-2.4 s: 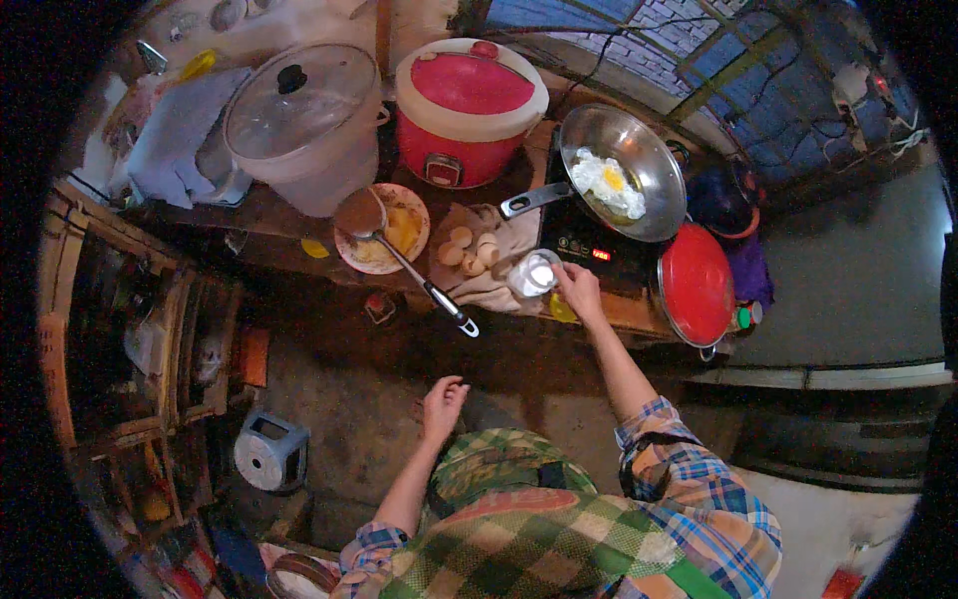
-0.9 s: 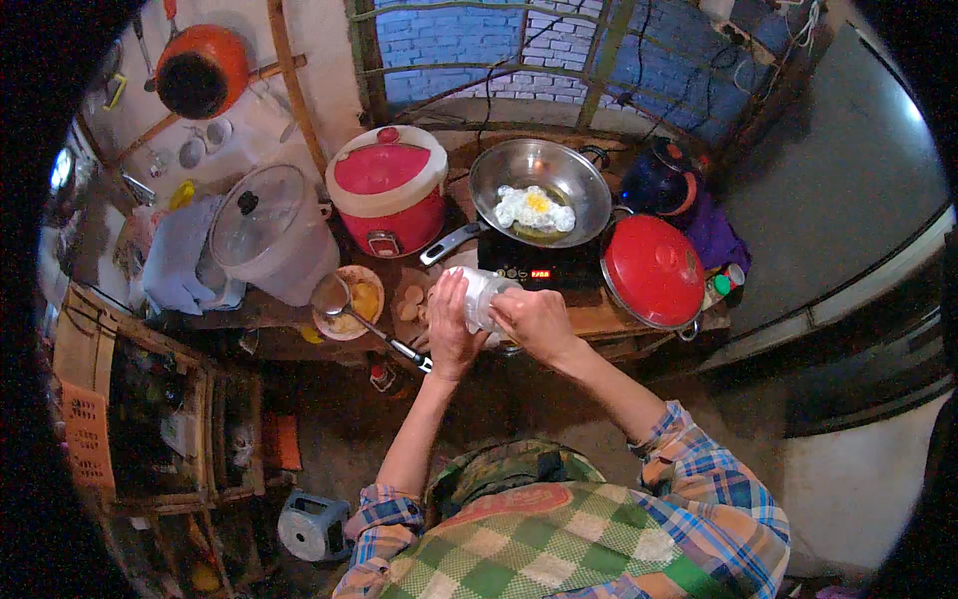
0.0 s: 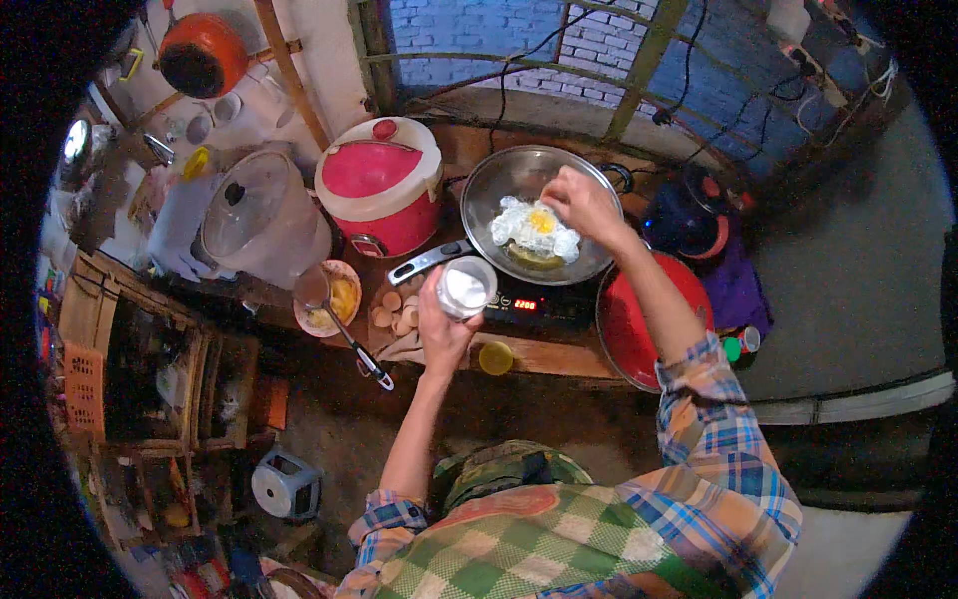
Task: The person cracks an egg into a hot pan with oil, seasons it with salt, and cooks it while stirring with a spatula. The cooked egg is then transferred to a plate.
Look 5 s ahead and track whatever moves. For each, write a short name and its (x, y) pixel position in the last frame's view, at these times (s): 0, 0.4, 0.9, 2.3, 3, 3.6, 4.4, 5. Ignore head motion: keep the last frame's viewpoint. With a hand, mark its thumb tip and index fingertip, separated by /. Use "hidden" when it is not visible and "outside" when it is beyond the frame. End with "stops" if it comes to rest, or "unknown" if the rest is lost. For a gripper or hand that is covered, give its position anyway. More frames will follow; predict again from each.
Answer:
clear salt jar: (465, 288) (420, 328) (443, 305) (370, 403) (346, 459) (401, 452) (561, 492) (705, 524)
yellow jar lid: (495, 358) (495, 358) (495, 358) (495, 358) (495, 358) (379, 461) (586, 499) (727, 528)
left hand: (475, 311)/(441, 271) (440, 340)/(400, 312) (453, 330)/(419, 286) (401, 412)/(351, 393) (374, 467)/(334, 448) (418, 467)/(391, 429) (557, 509)/(564, 473) (683, 533)/(710, 514)
right hand: (547, 203)/(548, 199) (555, 178)/(558, 173) (467, 309)/(464, 306) (548, 206)/(532, 185) (463, 360)/(454, 341) (413, 463)/(375, 455) (573, 513)/(565, 482) (717, 542)/(720, 525)

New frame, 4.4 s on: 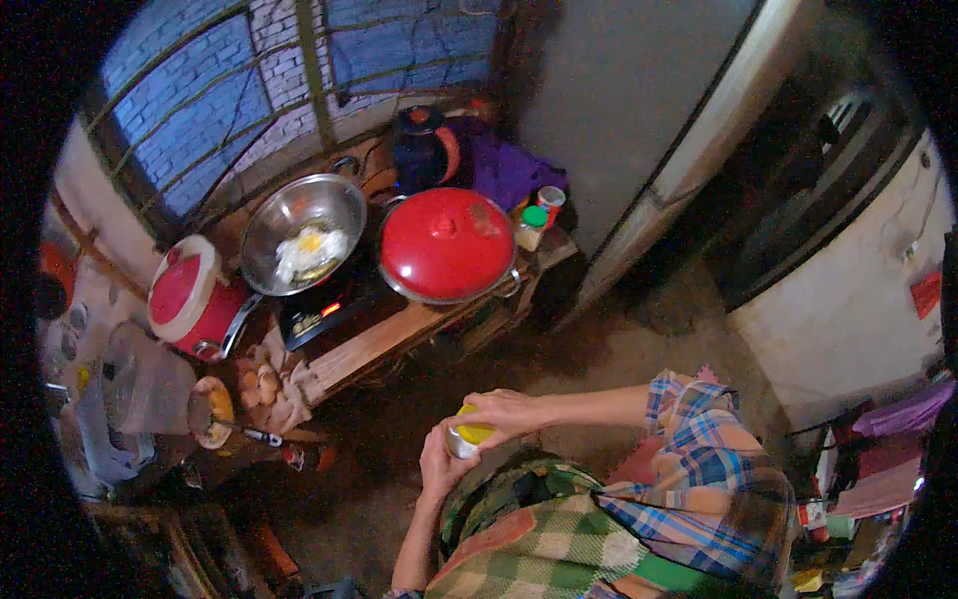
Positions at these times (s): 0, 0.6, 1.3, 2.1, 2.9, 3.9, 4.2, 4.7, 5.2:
clear salt jar: (465, 437) (619, 369) (569, 243) (554, 234) stops
yellow jar lid: (473, 425) (638, 357) (576, 239) (563, 218) (563, 218) (563, 218) (563, 218) hidden hidden
metal spatula with black handle: (235, 427) (235, 427) (235, 427) (235, 427) (235, 427) (227, 423) (213, 427) (311, 254) (317, 224)
left hand: (477, 455)/(453, 420) (604, 391)/(623, 358) (581, 305)/(562, 276) (518, 414)/(505, 419) (311, 468)/(304, 464) (285, 432)/(276, 425) (312, 481)/(304, 472) (340, 550)/(344, 547) (359, 549)/(365, 548)
right hand: (485, 447)/(449, 424) (652, 374)/(629, 357) (575, 254)/(563, 227) (559, 351)/(541, 346) (322, 385)/(311, 375) (274, 430)/(269, 410) (270, 436)/(270, 417) (360, 231)/(367, 213) (353, 203)/(358, 189)

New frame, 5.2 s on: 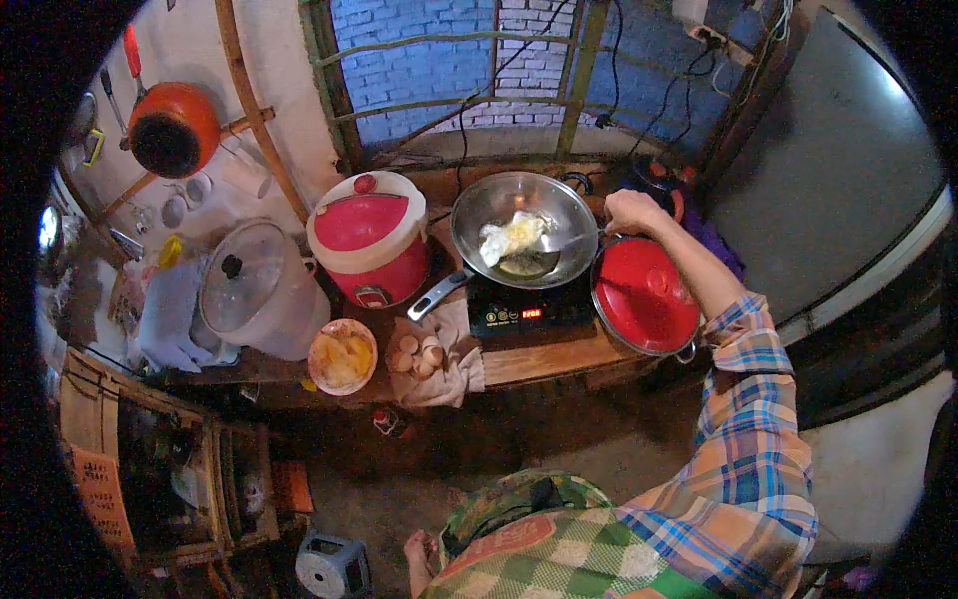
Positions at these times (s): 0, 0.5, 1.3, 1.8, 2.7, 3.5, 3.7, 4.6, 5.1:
metal spatula with black handle: (581, 237) (583, 247) (575, 240) (580, 249) (539, 206) (537, 218) (552, 196) (580, 216) (593, 247)
right hand: (611, 232)/(615, 219) (622, 240)/(626, 231) (609, 241)/(612, 229) (611, 242)/(614, 226) (552, 196)/(556, 196) (576, 204)/(558, 203) (590, 189)/(575, 186) (615, 217)/(610, 209) (622, 239)/(631, 238)

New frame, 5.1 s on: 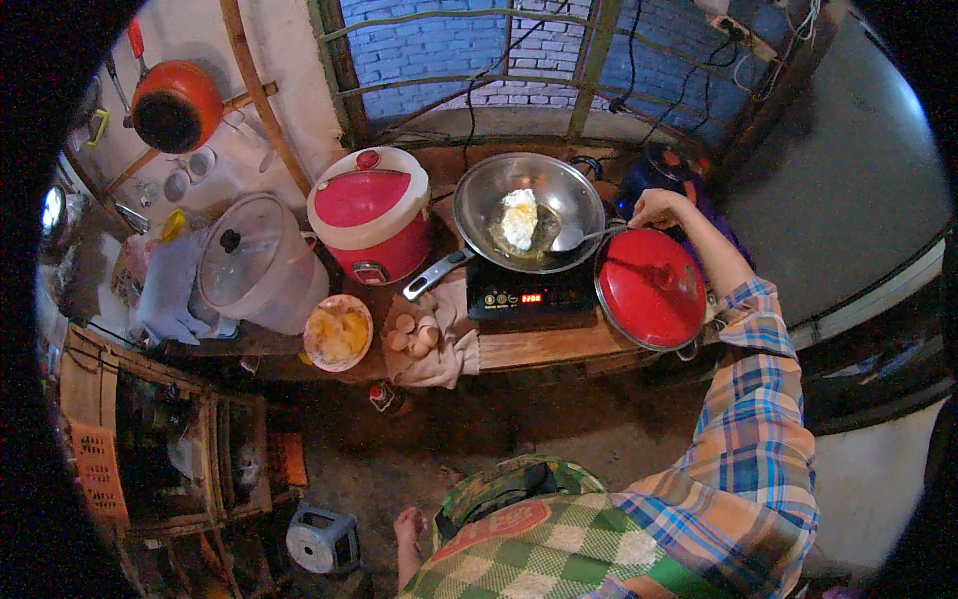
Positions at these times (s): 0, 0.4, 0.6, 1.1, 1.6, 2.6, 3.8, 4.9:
metal spatula with black handle: (597, 234) (599, 230) (578, 223) (579, 215) (580, 221) (577, 214) (589, 226) (580, 220)
left hand: (411, 507)/(414, 507) (420, 509)/(423, 509) (420, 508)/(423, 508) (426, 512)/(430, 517) stops
right hand: (629, 227)/(639, 226) (630, 222)/(640, 215) (616, 218)/(625, 216) (613, 217)/(622, 214) (618, 220)/(629, 216) stops

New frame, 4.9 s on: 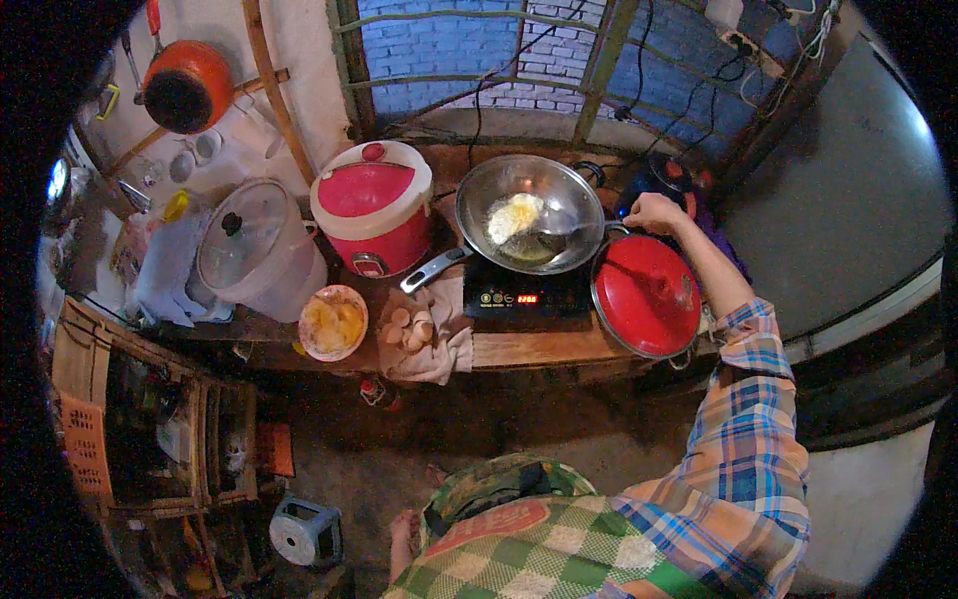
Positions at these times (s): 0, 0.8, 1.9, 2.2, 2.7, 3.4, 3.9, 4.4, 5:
metal spatula with black handle: (585, 225) (580, 234) (594, 220) (603, 239) (600, 201) (602, 202) (586, 225) (584, 219) (584, 214)
right hand: (625, 224)/(638, 225) (618, 232)/(629, 229) (630, 222)/(641, 221) (641, 234)/(653, 233) (637, 206)/(640, 202) (643, 216)/(640, 204) (628, 239)/(631, 230) stops

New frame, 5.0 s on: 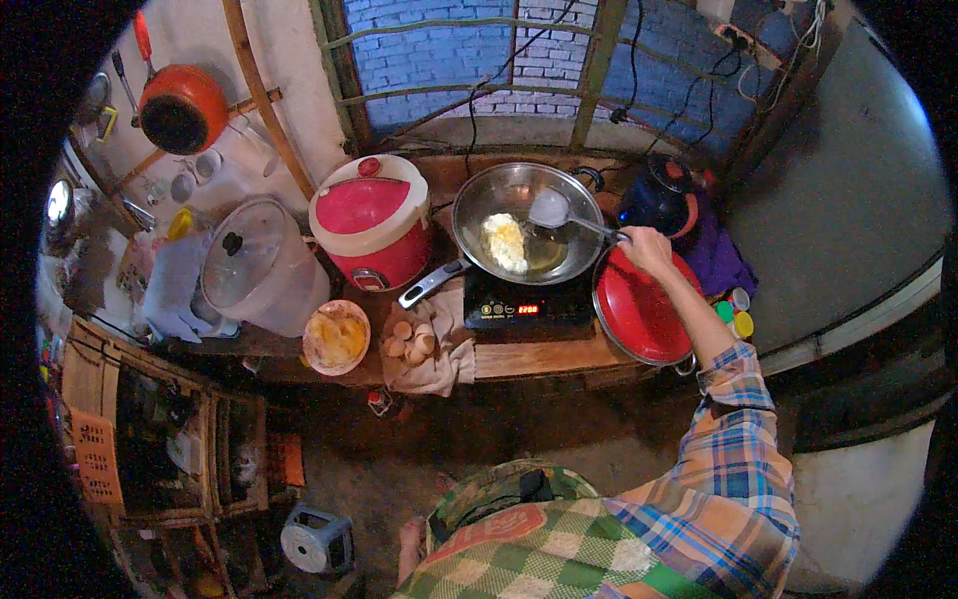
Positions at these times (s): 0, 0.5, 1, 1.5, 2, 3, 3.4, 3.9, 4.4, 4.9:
metal spatula with black handle: (578, 222) (570, 251) (596, 240) (598, 249) (596, 247) (568, 233) (594, 242) (590, 243) (592, 237) (566, 237)
fried egg: (504, 241) (505, 241) (508, 235) (508, 235) (508, 235) (509, 213) stops
right hand: (621, 244)/(622, 235) (610, 250)/(614, 244) (635, 237)/(639, 230) (638, 244)/(642, 239) (641, 244)/(644, 238) (596, 243)/(603, 240) (635, 237)/(640, 231) (632, 241)/(636, 237) (635, 239)/(638, 236) (604, 249)/(608, 245)

